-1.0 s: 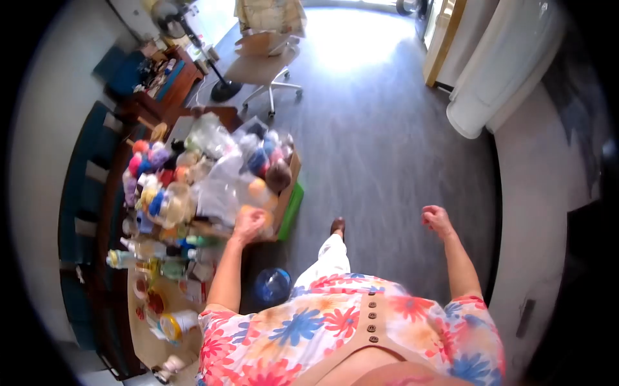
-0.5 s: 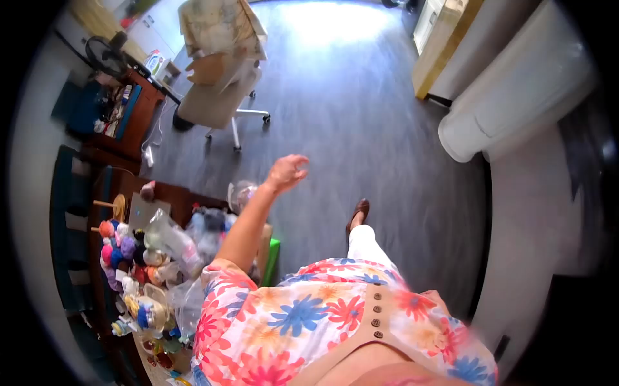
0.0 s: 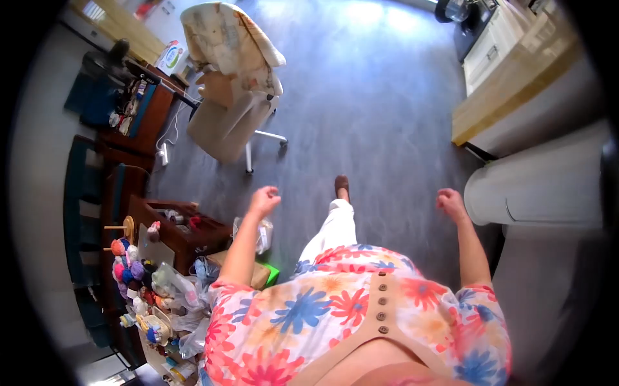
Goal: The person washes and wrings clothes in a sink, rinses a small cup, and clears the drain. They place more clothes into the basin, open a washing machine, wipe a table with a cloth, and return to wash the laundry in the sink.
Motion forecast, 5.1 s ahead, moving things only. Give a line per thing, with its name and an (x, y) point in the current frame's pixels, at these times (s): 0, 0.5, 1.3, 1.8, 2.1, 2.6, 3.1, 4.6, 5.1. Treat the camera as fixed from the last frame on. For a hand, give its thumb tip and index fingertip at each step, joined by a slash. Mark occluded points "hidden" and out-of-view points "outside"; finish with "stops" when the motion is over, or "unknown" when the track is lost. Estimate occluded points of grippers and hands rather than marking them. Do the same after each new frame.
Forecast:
swivel chair draped with a printed cloth: (232, 82) (230, 80) (235, 60) (233, 28) (233, 28) hidden hidden hidden hidden
bundle of gray, dark and light clothes: hidden hidden hidden hidden hidden (522, 15) (528, 45) (528, 44) (527, 63)
left hand: (279, 199)/(276, 190) (282, 56)/(281, 68) (271, 86)/(267, 90) (316, 38)/(314, 41) outside outside outside (526, 44)/(529, 47) (545, 66)/(549, 69)
right hand: (441, 197)/(438, 193) (448, 184)/(446, 184) (423, 29)/(422, 31) (440, 28)/(440, 31) (452, 32)/(452, 36) (500, 15)/(499, 16) (534, 53)/(539, 53) (530, 49)/(534, 52) (545, 88)/(544, 94)

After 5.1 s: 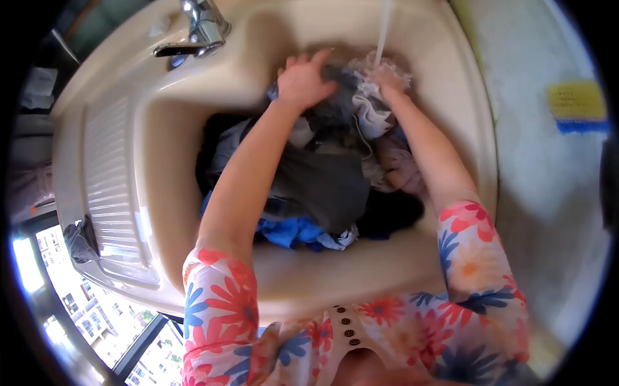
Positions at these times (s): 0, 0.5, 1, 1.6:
bundle of gray, dark and light clothes: (324, 150) (312, 192) (320, 161) (314, 192)
left hand: (336, 86)/(320, 55) (330, 215)/(338, 182) (323, 88)/(309, 81) (329, 223)/(342, 191)
right hand: (357, 75)/(362, 75) (346, 208)/(356, 195) (354, 85)/(360, 84) (339, 209)/(343, 195)

